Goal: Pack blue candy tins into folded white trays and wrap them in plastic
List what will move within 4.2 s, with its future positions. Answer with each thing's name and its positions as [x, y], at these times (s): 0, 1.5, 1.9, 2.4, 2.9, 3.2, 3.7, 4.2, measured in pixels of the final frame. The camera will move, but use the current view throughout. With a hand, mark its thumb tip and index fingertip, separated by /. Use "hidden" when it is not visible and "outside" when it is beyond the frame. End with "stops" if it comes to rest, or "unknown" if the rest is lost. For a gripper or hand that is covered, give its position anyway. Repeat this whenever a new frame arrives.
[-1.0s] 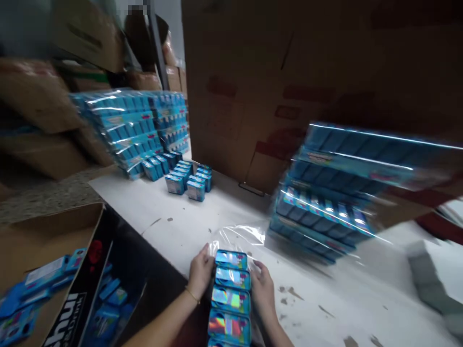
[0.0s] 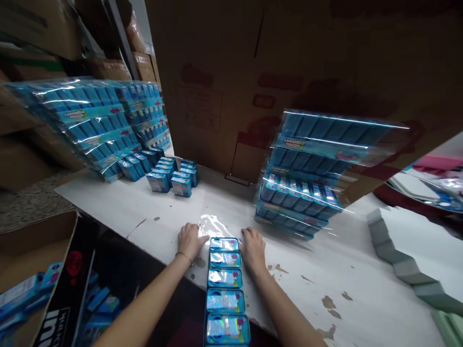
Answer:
tray filled with blue candy tins: [226, 292] [226, 292] [226, 292] [226, 292] [226, 292] [225, 284] [225, 303] [225, 303]
clear plastic wrap: [223, 241] [219, 241] [220, 235] [226, 219] [227, 238] [227, 236] [226, 249] [227, 249]
left hand: [205, 235]/[201, 231] [214, 226]/[215, 226] [207, 222]/[208, 226] [200, 200]/[200, 197] [209, 233]/[209, 225] [209, 238]/[210, 235] [209, 247]/[212, 248] [213, 236]/[213, 240]
right hand: [240, 241]/[242, 231] [228, 224]/[227, 227] [237, 228]/[235, 230] [254, 201]/[263, 186] [245, 232]/[244, 238] [238, 247]/[235, 249] [247, 256]/[244, 244] [245, 238]/[244, 243]

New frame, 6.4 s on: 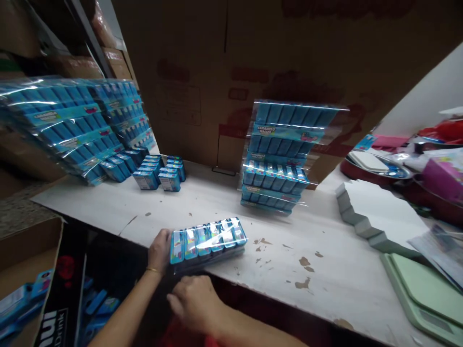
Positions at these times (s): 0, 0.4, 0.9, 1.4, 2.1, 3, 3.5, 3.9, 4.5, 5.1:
tray filled with blue candy tins: [208, 241] [209, 243] [207, 243] [201, 244] [202, 243] [251, 181] [288, 154] [287, 158] stops
clear plastic wrap: [210, 237] [209, 241] [207, 241] [201, 241] [202, 240] [251, 175] [289, 148] [288, 153] stops
white and blue foldable cardboard tray: hidden hidden hidden hidden hidden hidden [424, 198] [397, 199] [408, 203] [219, 249]
left hand: [170, 234]/[170, 236] [170, 259]/[173, 248] [165, 259]/[169, 247] [158, 237]/[161, 239] [173, 251]/[175, 250] [207, 146]/[204, 155] [260, 123]/[253, 134] [210, 196]/[209, 197] unknown
right hand: [175, 295]/[180, 300] [241, 236]/[239, 236] [236, 240]/[235, 241] [243, 227]/[243, 234] [243, 229]/[238, 235] [314, 160]/[314, 167] [354, 150]/[347, 152] [369, 222]/[372, 211] [437, 215]/[431, 213] [192, 299]/[196, 289]

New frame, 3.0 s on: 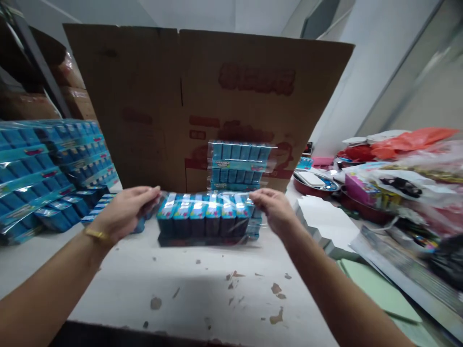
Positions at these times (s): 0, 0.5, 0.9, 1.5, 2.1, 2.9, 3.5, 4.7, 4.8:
tray filled with blue candy tins: [205, 218] [243, 185] [243, 189] stops
clear plastic wrap: [205, 212] [243, 180] [243, 184] stops
white and blue foldable cardboard tray: hidden [337, 212] [331, 212] [332, 216] [183, 300] [181, 313] [178, 297] [182, 302] [183, 300]
left hand: [161, 190]/[160, 198] [214, 163]/[211, 171] [174, 236]/[175, 236] unknown
right hand: [251, 194]/[253, 199] [288, 179]/[285, 180] [321, 235]/[321, 225] [352, 223]/[351, 222] outside outside/[203, 338] [190, 325]/[193, 330] [202, 330]/[189, 301] [208, 335]/[206, 295]

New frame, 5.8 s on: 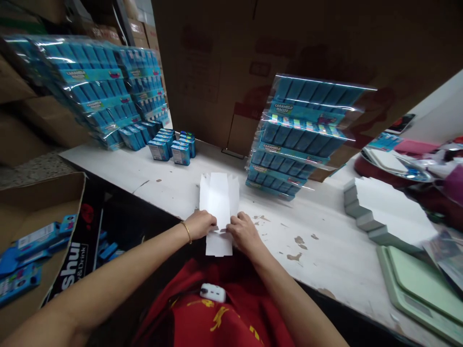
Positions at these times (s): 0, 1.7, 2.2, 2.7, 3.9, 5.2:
white and blue foldable cardboard tray: [219, 207] [216, 197] [223, 201] [222, 204] [213, 252] [212, 251]
left hand: [217, 228]/[213, 229] [213, 220]/[216, 220] [215, 224]/[218, 222] [217, 208]/[217, 203] [211, 209]/[211, 207] [210, 209]/[211, 206]
right hand: [228, 228]/[230, 232] [227, 229]/[220, 219] [217, 226]/[218, 229] [215, 234]/[212, 233] [228, 210]/[222, 208] unknown

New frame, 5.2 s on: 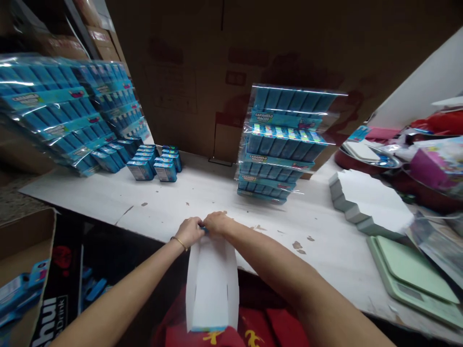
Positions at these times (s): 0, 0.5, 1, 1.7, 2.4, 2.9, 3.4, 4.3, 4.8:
white and blue foldable cardboard tray: [212, 280] [214, 228] [216, 230] [215, 234] [212, 243] [205, 240] [217, 230] stops
row of five blue candy tins: [168, 164] [168, 164] [168, 164] [168, 164] [168, 164] [168, 164] [168, 164] [169, 168] [166, 185]
left hand: [205, 231]/[205, 226] [208, 263]/[211, 243] [206, 250]/[207, 249] [207, 219]/[208, 215] [199, 227]/[205, 229] [196, 229]/[194, 222] [180, 206]/[173, 199] [160, 163]/[152, 157] unknown

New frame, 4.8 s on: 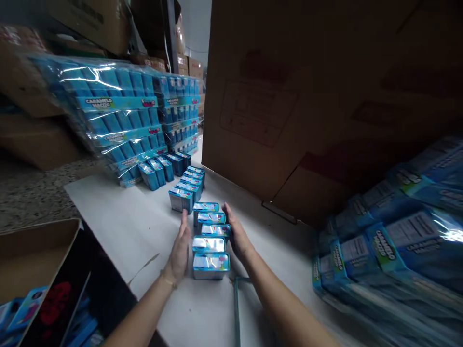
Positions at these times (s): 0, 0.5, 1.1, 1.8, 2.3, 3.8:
white and blue foldable cardboard tray: [252, 316] [252, 316] [252, 316] [252, 316] [252, 316] [247, 337]
row of five blue candy tins: [210, 239] [221, 263] outside [275, 331] [270, 311] [279, 338]
single blue candy tin: [181, 200] [181, 200] [181, 200] [181, 200] [180, 211] outside
right hand: [228, 212]/[223, 203] [246, 234]/[233, 220] [331, 337]/[297, 295] outside/[246, 334] outside/[249, 326] outside

